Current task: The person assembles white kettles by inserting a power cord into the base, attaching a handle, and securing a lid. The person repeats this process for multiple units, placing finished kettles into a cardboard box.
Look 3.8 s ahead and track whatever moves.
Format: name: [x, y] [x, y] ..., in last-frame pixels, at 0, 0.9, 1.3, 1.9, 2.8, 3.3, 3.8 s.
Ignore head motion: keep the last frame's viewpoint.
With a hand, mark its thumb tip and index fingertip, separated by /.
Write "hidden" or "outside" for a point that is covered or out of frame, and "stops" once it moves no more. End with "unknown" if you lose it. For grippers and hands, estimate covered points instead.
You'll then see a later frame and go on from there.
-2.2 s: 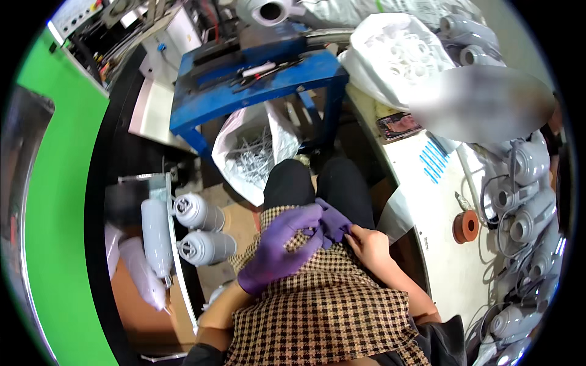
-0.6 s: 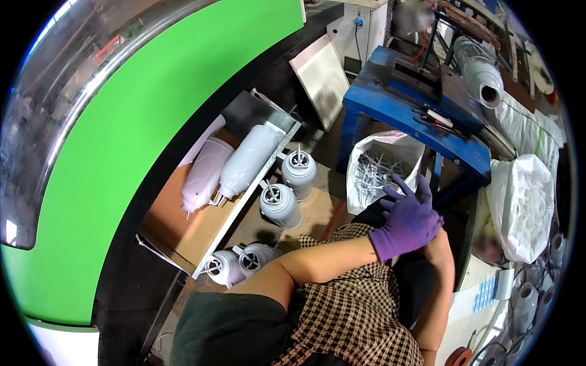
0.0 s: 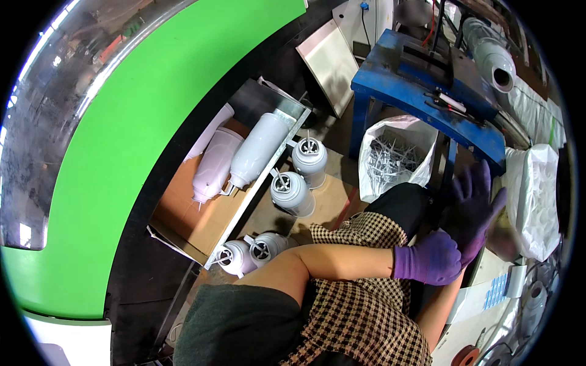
white kettle body: [309, 161] [309, 161] [309, 161] [309, 161] [314, 154] [389, 192] [412, 184]
left hand: [451, 273]/[443, 268] [414, 311]/[407, 302] [405, 256]/[412, 242] [426, 181]/[422, 175] [322, 136]/[309, 123] [409, 230]/[418, 211] [424, 231]/[431, 216]
right hand: [489, 190]/[485, 168] [495, 229]/[475, 197] [444, 242]/[454, 232] [468, 240]/[478, 225] [431, 241]/[469, 218] [386, 246]/[402, 221] [394, 241]/[407, 223]

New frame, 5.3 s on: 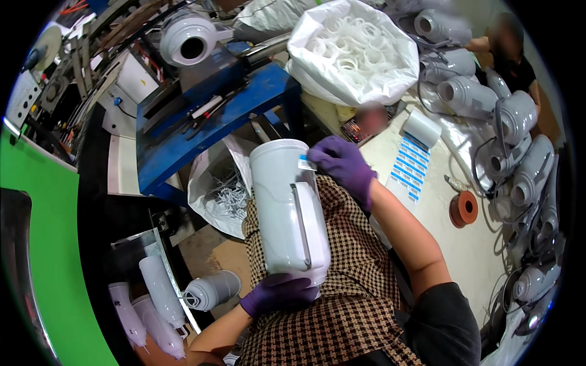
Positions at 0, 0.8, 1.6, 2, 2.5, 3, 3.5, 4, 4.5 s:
white kettle body: [289, 215] [205, 249] [209, 260] [198, 260] [196, 260] [246, 245] [234, 226] [141, 217] [187, 41]
white kettle body: [189, 40] [189, 40] [189, 40] [189, 40] [189, 40] [189, 40] [189, 40] [190, 62] [317, 261]
white plastic ring: hidden hidden [273, 233] [238, 264] [250, 259] hidden hidden hidden hidden
left hand: [297, 292]/[307, 294] [220, 275]/[203, 280] [249, 263]/[214, 243] [252, 255]/[216, 235] [263, 257]/[232, 230] [258, 261]/[228, 234] [175, 300]/[181, 270] [152, 289]/[141, 274] [213, 82]/[217, 66]
right hand: [313, 161]/[315, 158] [376, 72]/[381, 63] [281, 247]/[282, 239] [250, 283]/[240, 273] [256, 265]/[251, 257] [252, 274]/[242, 266] [298, 182]/[291, 176] [233, 110]/[236, 92] [374, 255]/[380, 229]

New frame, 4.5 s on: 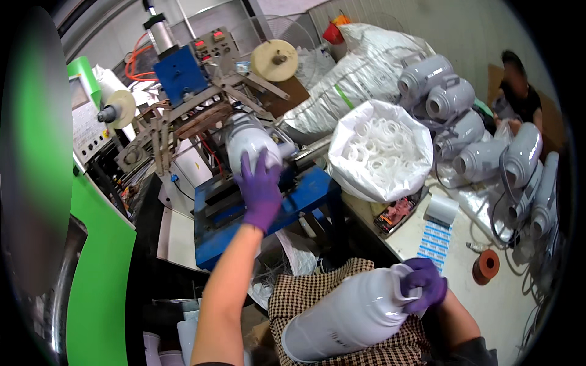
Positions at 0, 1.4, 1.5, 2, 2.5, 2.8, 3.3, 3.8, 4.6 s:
white kettle body: [348, 316] [336, 290] [332, 295] [311, 306] [333, 302] [332, 301] [321, 301] [345, 294] [316, 305]
bunch of grey handles: hidden hidden hidden hidden hidden hidden [519, 278] [506, 279] [506, 279]
grey curved handle: hidden hidden hidden hidden hidden hidden hidden [529, 160] [294, 202]
left hand: [270, 182]/[274, 169] [304, 216]/[313, 214] [306, 220]/[315, 218] [274, 241]/[281, 239] [295, 244]/[300, 237] [289, 250]/[291, 241] [273, 242]/[281, 238] [316, 234]/[325, 233] [276, 257]/[289, 238]

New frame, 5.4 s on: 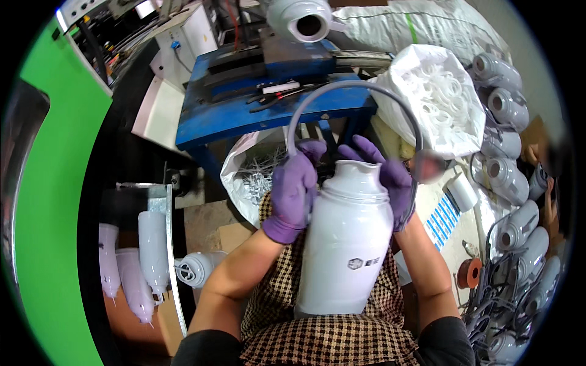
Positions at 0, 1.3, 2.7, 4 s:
white kettle body: [346, 242] [347, 250] [318, 264] hidden
white kettle body: [153, 251] [153, 251] [153, 251] [163, 239]
grey curved handle: [357, 84] [364, 108] [370, 171] hidden
left hand: [300, 159]/[314, 179] [314, 139]/[358, 157] [354, 268]/[365, 256] [172, 271]/[167, 270]
right hand: [399, 161]/[364, 136] [389, 170]/[372, 175] [414, 234]/[413, 208] [496, 202]/[498, 189]

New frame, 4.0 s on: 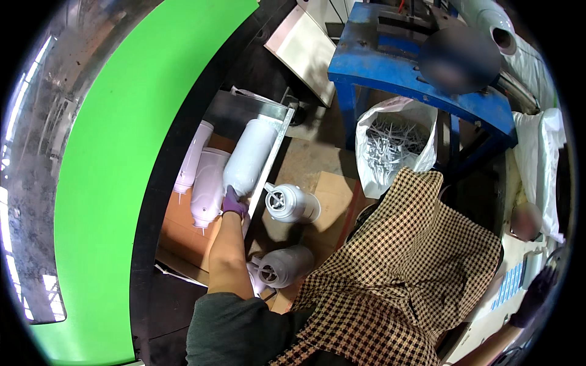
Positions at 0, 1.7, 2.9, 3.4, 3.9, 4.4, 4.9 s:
white kettle body: [249, 157] [406, 159] [407, 183] [415, 191] stops
white plastic ring: hidden [553, 180] [411, 216] hidden hidden hidden hidden
left hand: [245, 191]/[239, 188] [399, 186]/[381, 130] [415, 230]/[435, 188] [418, 234]/[436, 197] [417, 233]/[438, 199] [413, 232]/[438, 199] [419, 238]/[440, 216]

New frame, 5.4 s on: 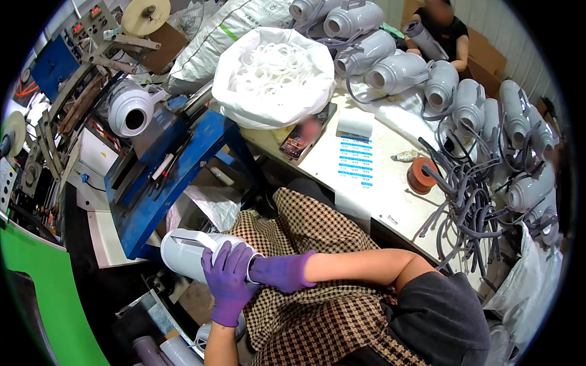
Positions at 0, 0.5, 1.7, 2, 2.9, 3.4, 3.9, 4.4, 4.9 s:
white kettle body: [129, 108] [129, 108] [129, 108] [143, 134] [256, 250] [227, 241] [263, 253] [250, 245] [245, 248]
white kettle body: [203, 256] [245, 246] [205, 268] [148, 256] [134, 106] [96, 165] stops
grey curved handle: hidden hidden hidden hidden hidden hidden [433, 128] [200, 140] [192, 148]
blue and white barcode sticker: hidden [369, 182] [159, 240] hidden hidden hidden hidden hidden hidden
left hand: [258, 272]/[248, 254] [276, 304]/[290, 297] [223, 331]/[197, 321] [164, 325]/[147, 316] [160, 125]/[167, 95] [149, 182]/[165, 174] [218, 190]/[229, 188] [197, 205]/[213, 182] [195, 208]/[214, 214]
right hand: [271, 285]/[255, 280] [366, 185]/[369, 181] [160, 169]/[153, 138] [183, 172]/[184, 150] [256, 228]/[258, 206] [423, 173]/[411, 175] [422, 145]/[421, 143] [262, 140]/[244, 154] [265, 137]/[240, 147]

